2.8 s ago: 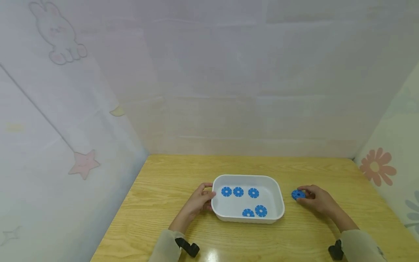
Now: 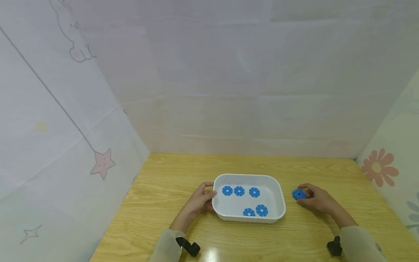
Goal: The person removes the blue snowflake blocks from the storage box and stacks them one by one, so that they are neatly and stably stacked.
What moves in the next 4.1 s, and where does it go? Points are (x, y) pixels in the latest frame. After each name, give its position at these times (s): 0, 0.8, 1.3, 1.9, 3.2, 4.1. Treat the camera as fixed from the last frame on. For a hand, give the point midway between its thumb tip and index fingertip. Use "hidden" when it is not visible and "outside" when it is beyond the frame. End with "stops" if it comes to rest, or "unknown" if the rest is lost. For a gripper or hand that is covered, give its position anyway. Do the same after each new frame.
right hand: (292, 195) (272, 178) (253, 182) (240, 185) (222, 190) (221, 195)

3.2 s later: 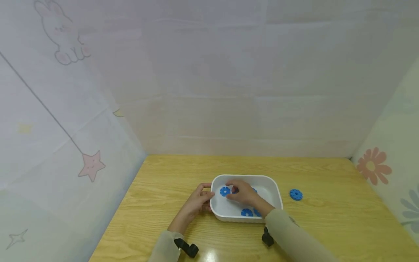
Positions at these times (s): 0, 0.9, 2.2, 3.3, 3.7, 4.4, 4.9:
blue snowflake block: (225, 191) (227, 195) (225, 195) (227, 192) (231, 190) (248, 187) (262, 187)
right hand: (220, 191) (219, 196) (218, 197) (219, 193) (223, 191) (241, 189) (254, 188)

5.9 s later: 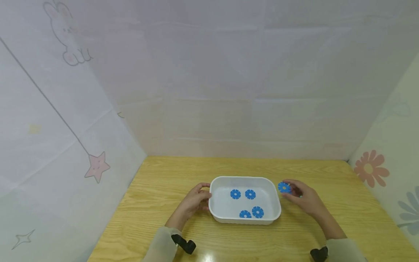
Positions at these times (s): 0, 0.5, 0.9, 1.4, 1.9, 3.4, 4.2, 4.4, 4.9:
blue snowflake block: (285, 188) (293, 187) (297, 189) (300, 192) (299, 193) (295, 195) stops
right hand: (277, 188) (287, 187) (291, 188) (293, 191) (293, 193) (289, 195) stops

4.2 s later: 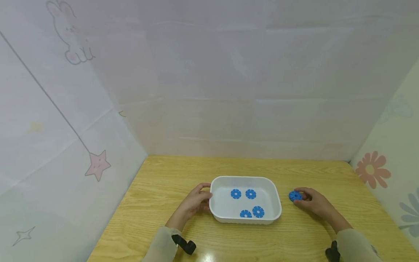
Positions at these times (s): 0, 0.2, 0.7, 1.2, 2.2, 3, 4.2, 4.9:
right hand: (289, 196) (289, 197) (288, 197) (289, 197) (290, 194) (267, 180) (234, 190) (230, 194)

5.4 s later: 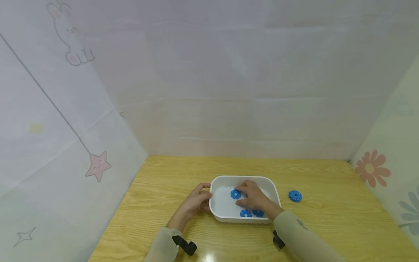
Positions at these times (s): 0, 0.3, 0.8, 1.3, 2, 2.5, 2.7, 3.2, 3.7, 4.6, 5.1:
blue snowflake block: (236, 194) (236, 197) (237, 196) (237, 198) (240, 195) (255, 188) (263, 188) (279, 189) (292, 187) (297, 191) (297, 192)
right hand: (230, 196) (230, 198) (230, 198) (229, 199) (232, 197) (248, 190) (256, 190) (273, 191) (285, 188) (292, 190) (291, 191)

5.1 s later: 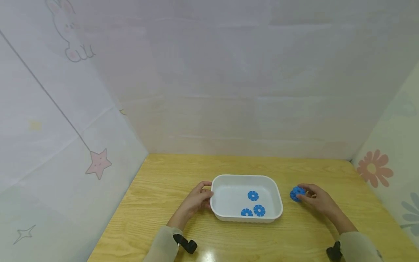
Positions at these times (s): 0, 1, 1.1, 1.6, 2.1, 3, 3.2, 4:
right hand: (292, 191) (291, 193) (291, 193) (291, 194) (290, 194) (290, 195) (289, 195) (288, 182)

